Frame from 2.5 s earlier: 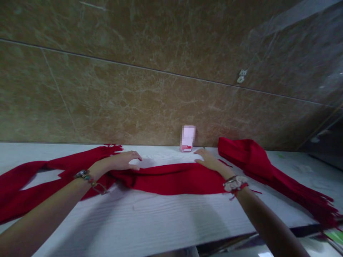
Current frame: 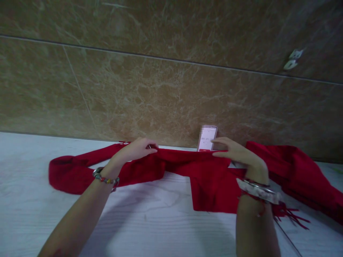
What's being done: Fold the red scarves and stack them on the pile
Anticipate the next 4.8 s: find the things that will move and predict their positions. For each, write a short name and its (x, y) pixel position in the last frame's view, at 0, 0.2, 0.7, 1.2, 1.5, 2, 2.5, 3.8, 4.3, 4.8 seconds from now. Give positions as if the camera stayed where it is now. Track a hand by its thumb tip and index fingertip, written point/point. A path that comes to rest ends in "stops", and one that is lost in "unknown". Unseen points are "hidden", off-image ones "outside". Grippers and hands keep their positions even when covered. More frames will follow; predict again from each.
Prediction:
red fringed scarf: (170, 160) (173, 161) (192, 164) (193, 168) (206, 164) (215, 166) (216, 164) (167, 179) (151, 164) (134, 164)
left hand: (155, 150)/(156, 152) (160, 152)/(162, 153) (154, 150)/(157, 152) (155, 151)/(159, 152) (151, 146)/(156, 148) (159, 150)/(162, 151) (150, 142)/(152, 144) (95, 147)/(95, 141) (97, 160)/(100, 153) (107, 162)/(107, 165)
right hand: (212, 154)/(209, 147) (171, 152)/(170, 151) (214, 152)/(215, 149) (181, 146)/(181, 148) (226, 146)/(226, 150) (170, 152)/(170, 152) (233, 130)/(235, 136) (165, 153)/(160, 145) (200, 178)/(199, 163) (203, 192)/(198, 173)

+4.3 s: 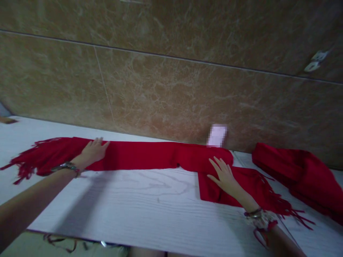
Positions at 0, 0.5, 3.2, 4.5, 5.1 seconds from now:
red fringed scarf: (163, 156) (149, 154) (157, 164) (153, 164) (154, 165)
left hand: (117, 149)/(119, 143) (126, 151)/(125, 153) (155, 156)/(159, 151) (151, 155)/(155, 150) (153, 155)/(155, 151)
right hand: (208, 172)/(208, 159) (210, 185)/(207, 168) unknown

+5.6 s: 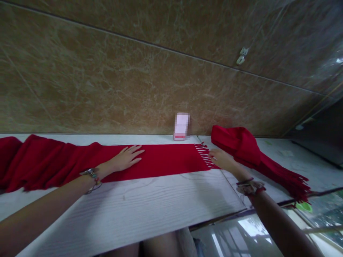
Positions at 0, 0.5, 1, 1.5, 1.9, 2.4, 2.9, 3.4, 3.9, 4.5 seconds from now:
red fringed scarf: (110, 158) (112, 164) (98, 174) (95, 164) (95, 165) (100, 170) (108, 163) (110, 164) (106, 169) (112, 167)
left hand: (139, 158)/(144, 151) (129, 151)/(130, 149) (108, 164)/(111, 166) (111, 181)/(125, 179) (112, 185)/(127, 182) (154, 176)/(159, 166) (152, 171)/(159, 165) (159, 164)/(162, 155) (97, 173)/(107, 156) (100, 157)/(107, 149)
right hand: (211, 158)/(208, 159) (181, 148)/(178, 145) (202, 160)/(200, 163) (207, 167)/(203, 168) (208, 164)/(203, 166) (181, 162)/(176, 155) (197, 159)/(194, 152) (182, 175)/(177, 165) (176, 165)/(170, 159) (155, 169)/(151, 158)

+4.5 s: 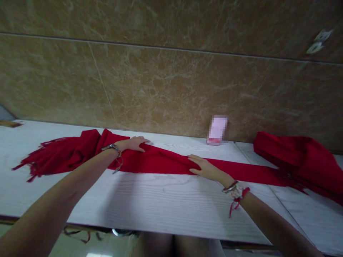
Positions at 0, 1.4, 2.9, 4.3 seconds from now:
red fringed scarf: (153, 161) (143, 164) (147, 157) (163, 161)
left hand: (144, 151)/(148, 144) (131, 166)/(135, 164) (151, 163)/(158, 160) (203, 157)/(200, 159)
right hand: (190, 169)/(186, 158) (194, 175)/(186, 173) (242, 172)/(236, 163) (211, 172)/(207, 170)

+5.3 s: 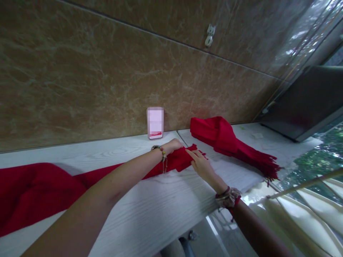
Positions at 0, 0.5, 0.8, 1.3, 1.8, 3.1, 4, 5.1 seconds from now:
red fringed scarf: (96, 178) (93, 180) (85, 185) (86, 185) (85, 187) (24, 181) (7, 182) (31, 182)
right hand: (193, 160)/(185, 150) (191, 159)/(181, 153) (195, 157)/(183, 149) (195, 161)/(184, 154) (190, 150)/(182, 144) unknown

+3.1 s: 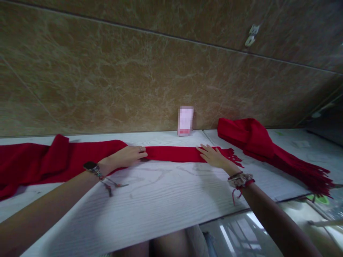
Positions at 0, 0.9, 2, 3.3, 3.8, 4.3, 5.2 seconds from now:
red fringed scarf: (105, 153) (98, 152) (107, 154) (132, 160) (142, 150) (143, 151) (138, 152)
left hand: (142, 156)/(147, 157) (130, 154)/(138, 155) (142, 157)/(151, 156) (186, 137)/(187, 136) (221, 139)/(222, 141) (191, 154)/(197, 154) (177, 158)/(188, 158)

